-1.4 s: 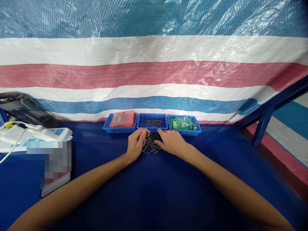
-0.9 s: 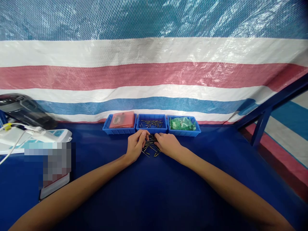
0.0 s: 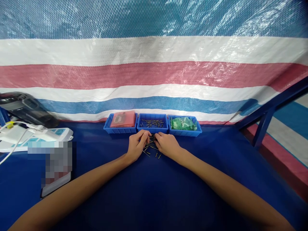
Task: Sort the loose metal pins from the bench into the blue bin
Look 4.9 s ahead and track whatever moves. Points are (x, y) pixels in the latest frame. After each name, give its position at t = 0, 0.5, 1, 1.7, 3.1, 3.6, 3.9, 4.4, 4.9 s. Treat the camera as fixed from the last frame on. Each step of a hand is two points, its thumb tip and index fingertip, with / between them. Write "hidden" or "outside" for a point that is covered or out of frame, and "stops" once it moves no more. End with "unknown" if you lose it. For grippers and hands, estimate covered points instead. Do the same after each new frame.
left hand: (148, 132)/(151, 136) (148, 132)/(151, 137) (148, 133)/(151, 137) (150, 134)/(153, 138) (151, 136)/(151, 137) (151, 139)/(153, 140) stops
right hand: (155, 140)/(156, 139) (154, 137)/(154, 138) (156, 134)/(153, 132) (156, 136)/(152, 136) (154, 138)/(151, 138) stops

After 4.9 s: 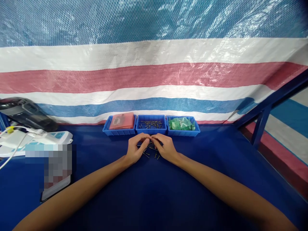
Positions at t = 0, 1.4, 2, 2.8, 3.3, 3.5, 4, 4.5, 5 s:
right hand: (152, 139)/(149, 140) (151, 141)/(152, 148) (152, 139)/(149, 141) (153, 139)/(149, 141) (152, 140)/(149, 141) (152, 140)/(149, 142) (151, 141)/(150, 146) (151, 141)/(152, 147) (150, 141)/(151, 143)

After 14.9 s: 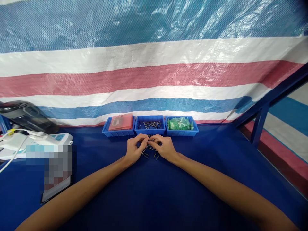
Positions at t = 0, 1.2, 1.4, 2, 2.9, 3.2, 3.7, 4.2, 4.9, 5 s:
left hand: (147, 139)/(149, 141) (146, 138)/(148, 136) (147, 138)/(148, 134) (145, 136)/(148, 136) (149, 138)/(149, 136) (149, 137)/(150, 137) (147, 138)/(149, 138) (147, 137)/(150, 134) (149, 137)/(149, 138) (147, 137)/(149, 137)
right hand: (148, 142)/(149, 142) (149, 141)/(151, 147) (151, 139)/(151, 144) (152, 139)/(151, 143) (150, 142)/(148, 143) (154, 138)/(153, 145) (150, 142)/(157, 150) (153, 139)/(151, 141) (152, 138)/(150, 142) (151, 140)/(151, 146)

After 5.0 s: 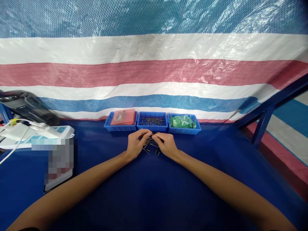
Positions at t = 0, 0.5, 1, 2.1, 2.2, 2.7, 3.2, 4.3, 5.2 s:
left hand: (150, 133)/(152, 134) (148, 132)/(151, 130) (148, 132)/(149, 129) (145, 131)/(149, 129) (146, 131)/(148, 129) (152, 133)/(153, 133) (150, 133)/(153, 131) (152, 134)/(150, 144) (149, 135)/(154, 135)
right hand: (153, 136)/(153, 142) (155, 135)/(151, 132) (152, 138)/(150, 141) unknown

